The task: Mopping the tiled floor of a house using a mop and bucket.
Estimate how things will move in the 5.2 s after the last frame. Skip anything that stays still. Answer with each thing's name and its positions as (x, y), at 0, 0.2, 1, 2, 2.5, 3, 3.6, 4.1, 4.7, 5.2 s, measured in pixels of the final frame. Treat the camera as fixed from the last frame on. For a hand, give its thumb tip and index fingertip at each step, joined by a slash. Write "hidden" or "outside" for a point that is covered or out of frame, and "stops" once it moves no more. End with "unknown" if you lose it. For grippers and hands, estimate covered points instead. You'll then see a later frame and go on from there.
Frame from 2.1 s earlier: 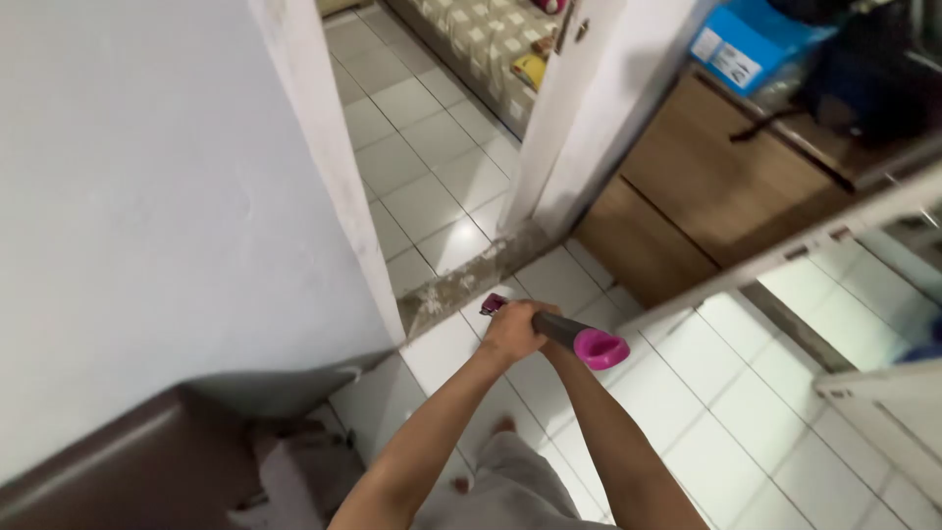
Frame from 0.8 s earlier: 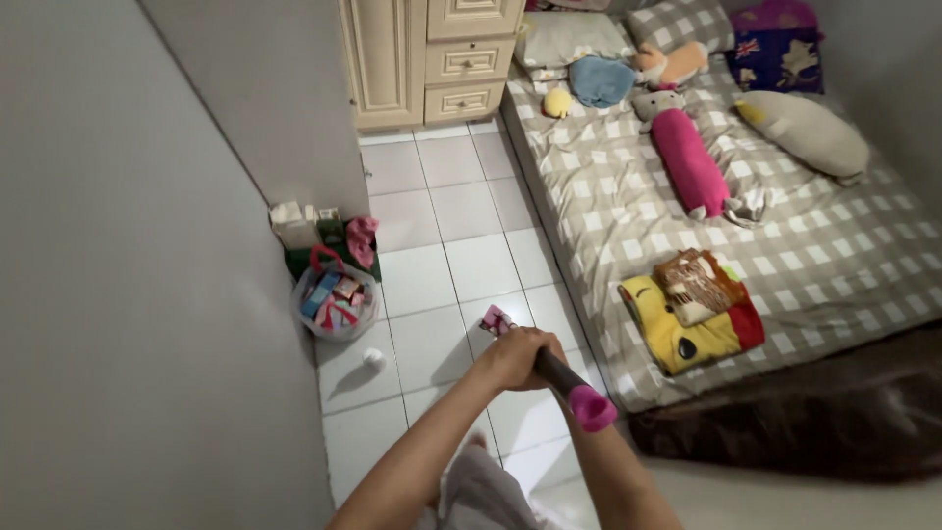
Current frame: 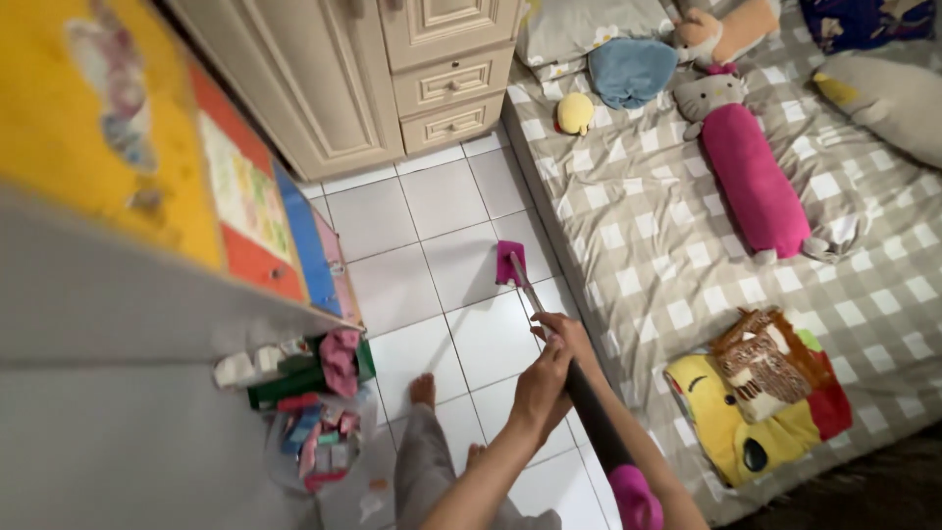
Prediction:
pink flat mop: (542, 321) (530, 275) (526, 251) (504, 198) (441, 184) (465, 173) (407, 182) (426, 177) (373, 179) (348, 182)
left hand: (574, 377)/(572, 348) (557, 318)/(556, 302) (518, 285)/(518, 289) (514, 218)/(519, 232) (449, 209)/(447, 201) (459, 209)/(451, 208) (422, 205)/(424, 208) (437, 206)/(438, 210) (392, 199)/(387, 202) (375, 198)/(374, 201)
right hand: (541, 332)/(536, 319) (532, 295)/(525, 285) (525, 260)/(524, 263) (504, 217)/(505, 222) (443, 220)/(443, 214) (463, 205)/(469, 207) (406, 219)/(411, 221) (424, 213)/(427, 212) (376, 210)/(382, 211) (367, 223)/(371, 223)

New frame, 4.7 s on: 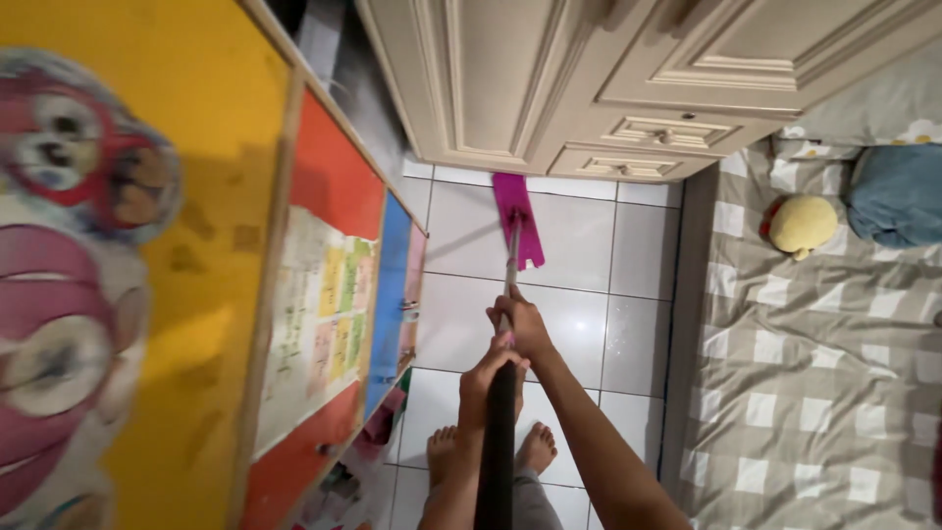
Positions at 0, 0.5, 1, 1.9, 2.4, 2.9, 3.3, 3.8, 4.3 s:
pink flat mop: (509, 287) (473, 275) (438, 249) (459, 301) (471, 359) (478, 451) outside (473, 447) (485, 499)
left hand: (527, 361)/(517, 361) (504, 355)/(500, 356) (459, 318)/(455, 316) (495, 386)/(480, 384) (496, 426)/(486, 421) outside outside outside outside
right hand: (491, 313)/(498, 318) (471, 320)/(477, 320) (427, 289)/(432, 285) (439, 337)/(451, 335) (459, 414)/(463, 403) (452, 474)/(453, 460) (431, 527)/outside (469, 435)/(467, 421) (471, 496)/(485, 494)

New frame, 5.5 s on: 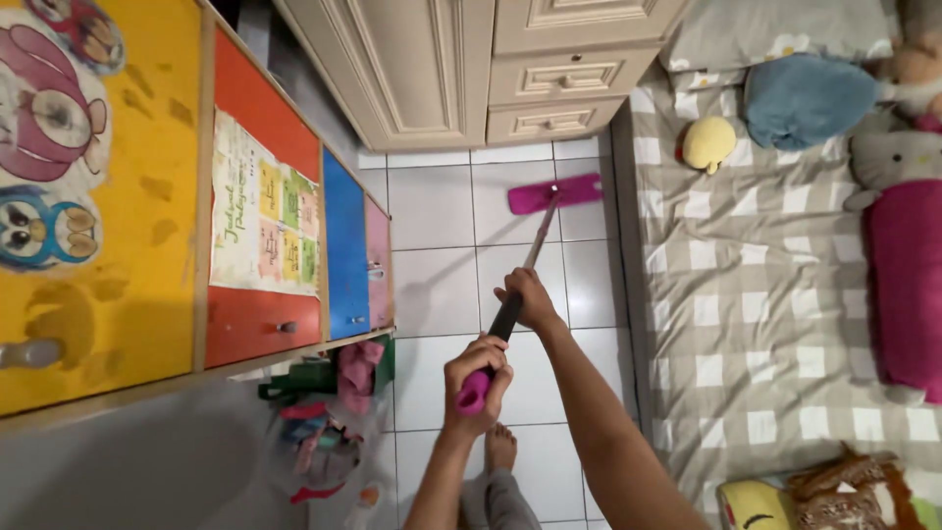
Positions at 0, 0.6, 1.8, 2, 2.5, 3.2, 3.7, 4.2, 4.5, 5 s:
pink flat mop: (530, 261) (536, 262) (425, 353) (463, 365) (463, 335) (508, 302) (419, 370) (507, 340) (423, 294) (377, 344)
left hand: (502, 367)/(494, 372) (532, 379)/(520, 389) (426, 491)/(406, 486) outside (426, 503)/(410, 501) (474, 435)/(447, 434) outside (464, 498)/(454, 497) (403, 440)/(390, 444) (387, 510)/outside
right hand: (498, 292)/(510, 292) (504, 301)/(514, 303) (427, 355)/(431, 350) (466, 363)/(470, 372) (457, 352)/(461, 357) (485, 329)/(493, 329) (416, 387)/(428, 393) (493, 353)/(500, 360) (428, 321)/(432, 319) (396, 376)/(407, 374)

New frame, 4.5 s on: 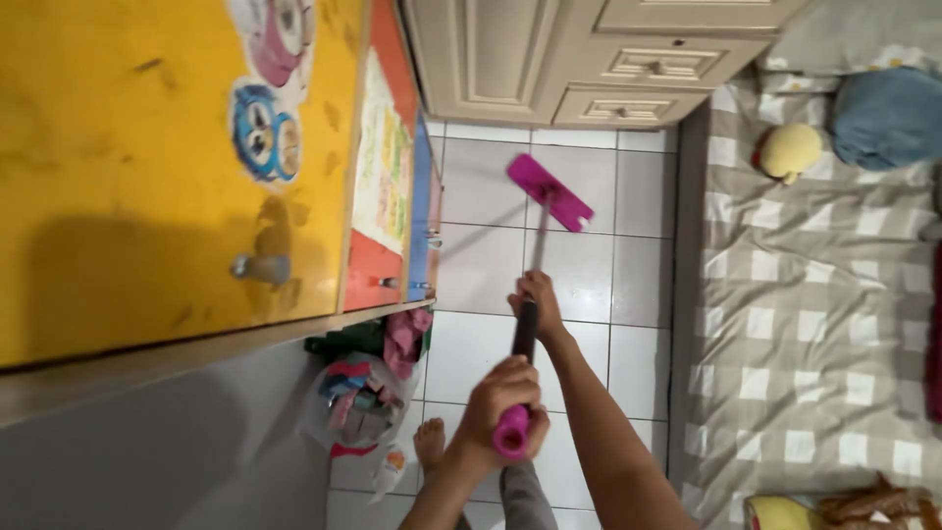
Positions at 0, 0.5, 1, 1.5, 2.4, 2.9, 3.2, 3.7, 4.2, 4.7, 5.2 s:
pink flat mop: (536, 265) (493, 298) (482, 391) (476, 352) (566, 359) (573, 375) (548, 403) (497, 289) (476, 279) (467, 286) (495, 316)
left hand: (536, 411)/(526, 414) (534, 481)/(508, 502) outside outside (504, 519)/(495, 526) outside outside (455, 347)/(439, 317) (432, 309)/(417, 278) (435, 308)/(395, 289) (424, 386)/(410, 370)
right hand: (513, 294)/(520, 292) (480, 345)/(493, 344) (455, 441)/(469, 437) (452, 408)/(461, 410) (516, 392)/(530, 397) (539, 410)/(550, 418) (537, 430)/(536, 434) (474, 310)/(481, 302) (459, 302)/(459, 292) (447, 314)/(448, 279) (484, 332)/(503, 297)

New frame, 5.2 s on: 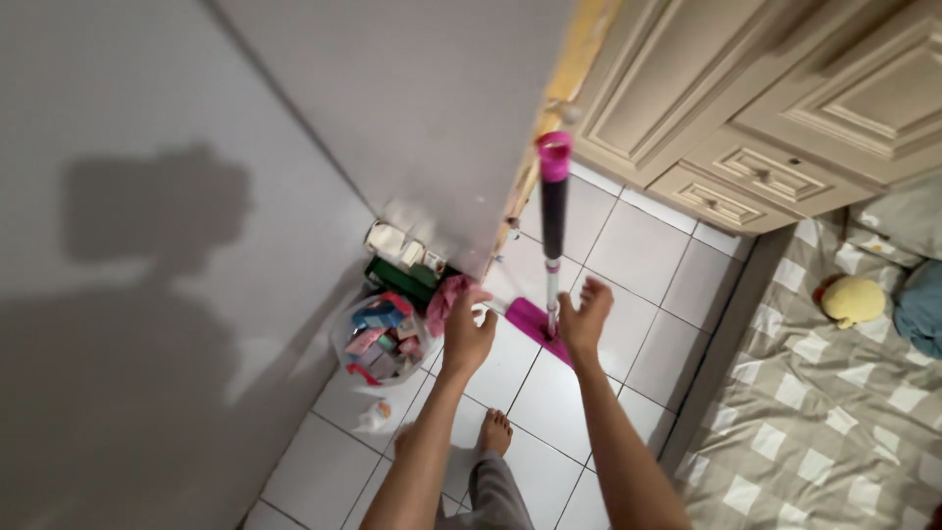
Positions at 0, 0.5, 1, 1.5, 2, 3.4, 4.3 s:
translucent bag with red handles: (378, 339) (378, 339) (378, 339) (378, 338) (379, 333) (306, 441) outside
left hand: (491, 311)/(485, 294) (419, 362)/(417, 353) (378, 375)/(381, 358) (371, 361)/(375, 355) (373, 358)/(365, 355) (287, 516)/(294, 501) outside
right hand: (552, 296)/(580, 275) (475, 347)/(476, 343) (424, 356)/(432, 346) (389, 318)/(397, 303) (376, 370)/(379, 354) (287, 512)/(285, 500) outside

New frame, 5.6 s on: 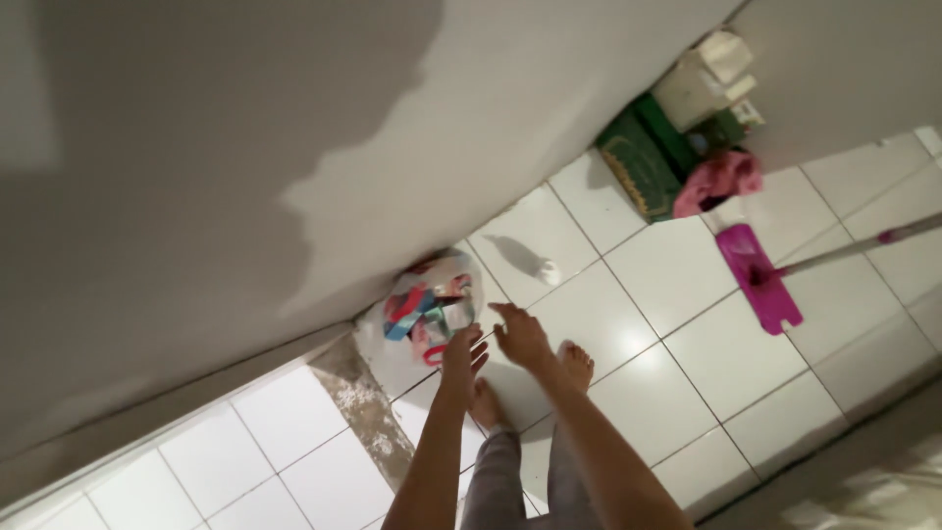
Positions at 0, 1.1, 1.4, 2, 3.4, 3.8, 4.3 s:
green bag filled with boxes and pink cloth: (680, 140) (685, 132) (691, 132) (696, 137) (633, 198) (641, 193) (641, 193)
left hand: (472, 329)/(477, 325) (673, 173)/(659, 180) (660, 173)/(654, 177) (640, 186)/(638, 199) (580, 259)/(569, 262) (581, 266)/(577, 271) (821, 255)/(821, 243)
right hand: (498, 329)/(491, 304) (705, 204)/(711, 204) (710, 205)/(708, 206) (700, 207)/(694, 213) (643, 265)/(642, 270) (658, 274)/(656, 267) (824, 265)/(836, 251)

